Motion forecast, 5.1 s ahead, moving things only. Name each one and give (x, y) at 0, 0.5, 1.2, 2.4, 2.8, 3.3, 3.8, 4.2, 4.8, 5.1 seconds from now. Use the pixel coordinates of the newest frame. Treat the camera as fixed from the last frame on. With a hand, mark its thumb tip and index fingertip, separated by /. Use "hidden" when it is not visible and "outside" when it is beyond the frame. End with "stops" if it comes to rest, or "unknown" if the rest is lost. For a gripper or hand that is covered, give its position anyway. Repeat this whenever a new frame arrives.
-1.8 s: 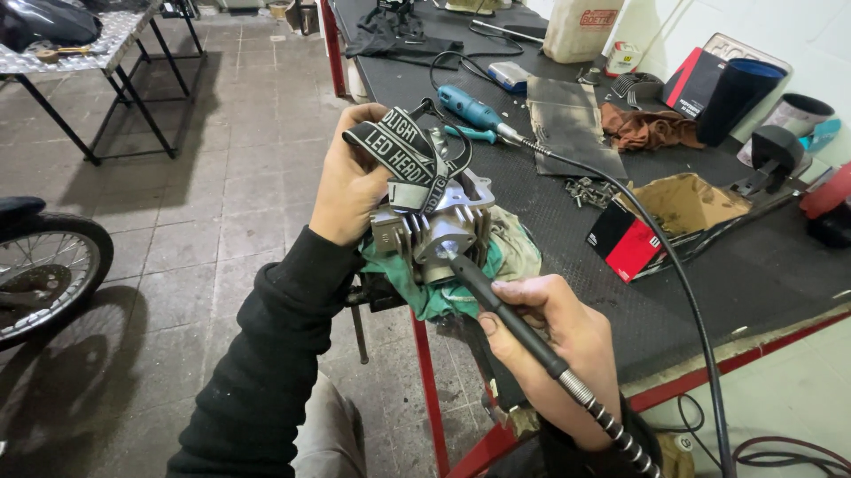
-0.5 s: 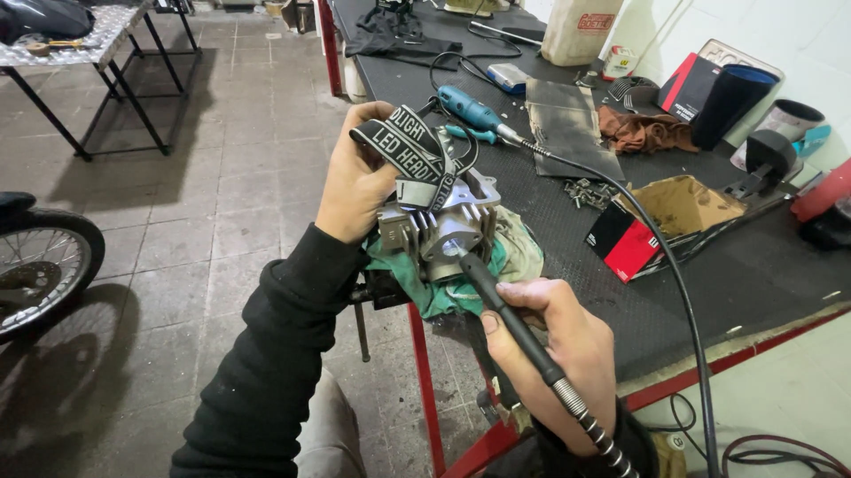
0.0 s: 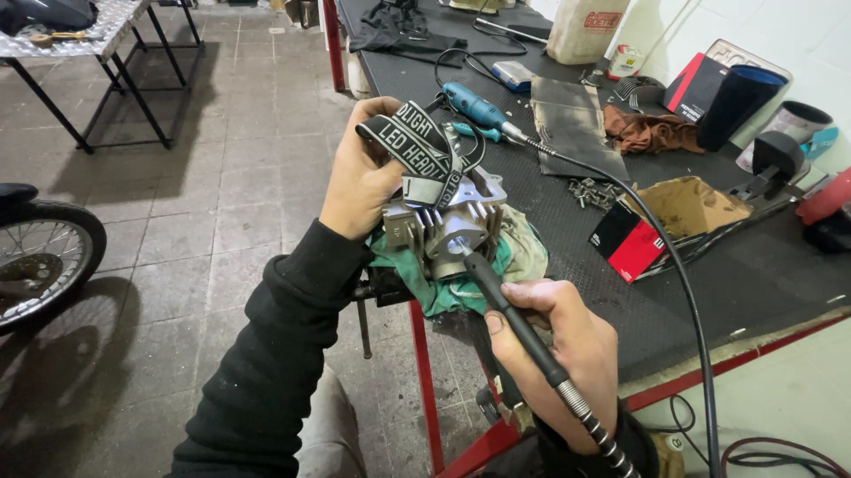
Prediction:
left hand: (417, 151)/(401, 110) (416, 152)/(401, 109) (410, 165)/(400, 112) stops
right hand: (492, 315)/(514, 292) (488, 317)/(510, 292) (472, 305)/(485, 273) (485, 295)/(493, 272) stops

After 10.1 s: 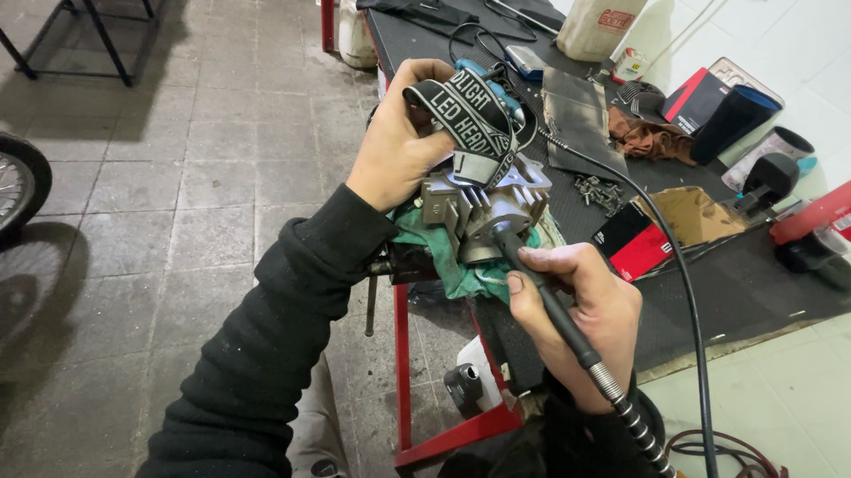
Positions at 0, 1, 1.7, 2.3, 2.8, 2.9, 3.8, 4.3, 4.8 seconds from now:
black flex-shaft rotary tool handpiece: (547, 297) (546, 298) (553, 295) (559, 309) (544, 296) stops
right hand: (513, 274)/(533, 256) (513, 275)/(532, 255) (518, 279)/(531, 252) (524, 289)/(559, 271) (508, 281)/(540, 266) stops

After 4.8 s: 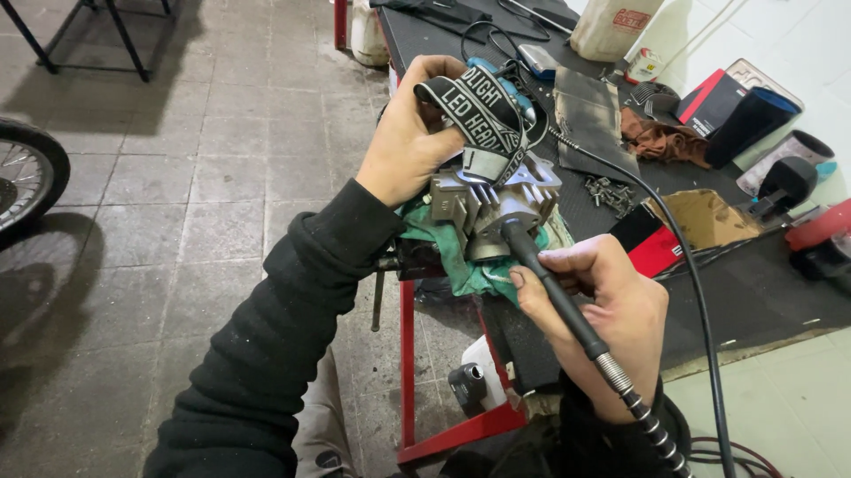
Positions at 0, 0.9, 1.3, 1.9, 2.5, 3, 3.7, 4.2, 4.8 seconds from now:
LED headlamp with black and grey strap: (481, 122) (467, 118) (472, 110) (467, 110) (478, 114) (477, 114) (480, 115) (478, 116) (470, 117)
black flex-shaft rotary tool handpiece: (555, 289) (613, 351) (648, 388) (592, 302) (558, 281) (561, 279) (551, 284) (555, 284) (558, 285)
left hand: (463, 137)/(463, 74) (461, 123)/(459, 68) (480, 111)/(472, 59) (462, 115)/(457, 60) (461, 130)/(458, 68) (458, 133)/(458, 67) (464, 133)/(462, 70) (460, 134)/(461, 71) (459, 130)/(453, 68)
right hand: (519, 273)/(552, 261) (573, 347)/(605, 323) (638, 398)/(659, 353) (565, 299)/(598, 275) (532, 281)/(566, 259) (536, 280)/(569, 259) (525, 280)/(558, 261) (530, 282)/(565, 264) (538, 285)/(569, 263)

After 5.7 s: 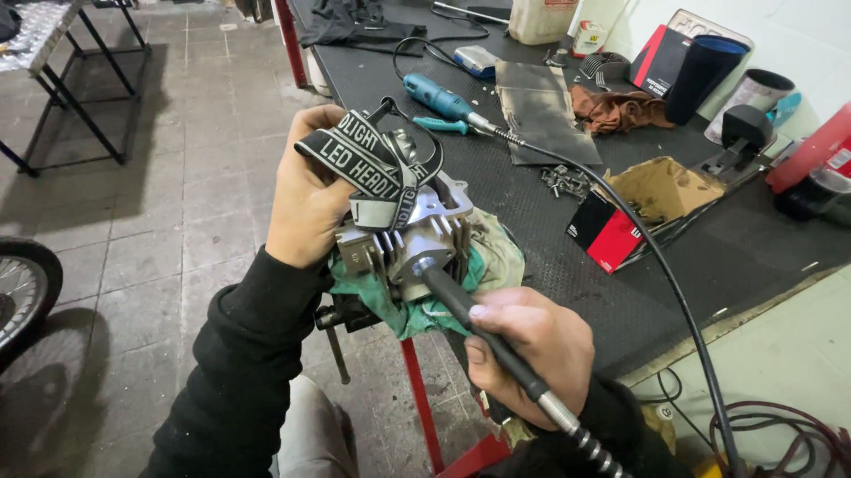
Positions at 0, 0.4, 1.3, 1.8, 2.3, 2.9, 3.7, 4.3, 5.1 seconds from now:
black flex-shaft rotary tool handpiece: (484, 332) (486, 329) (483, 331) (485, 333) (497, 327) (502, 334) (493, 346) stops
left hand: (369, 165)/(347, 117) (368, 164)/(346, 115) (365, 163)/(343, 116) (367, 168)/(343, 120) (367, 162)/(345, 116) (362, 171)/(339, 120) (367, 185)/(345, 127) stops
right hand: (468, 342)/(489, 308) (470, 339)/(490, 307) (471, 345)/(486, 310) (470, 341)/(487, 308) (485, 333)/(503, 306) (496, 344)/(487, 297) (458, 323)/(465, 285) stops

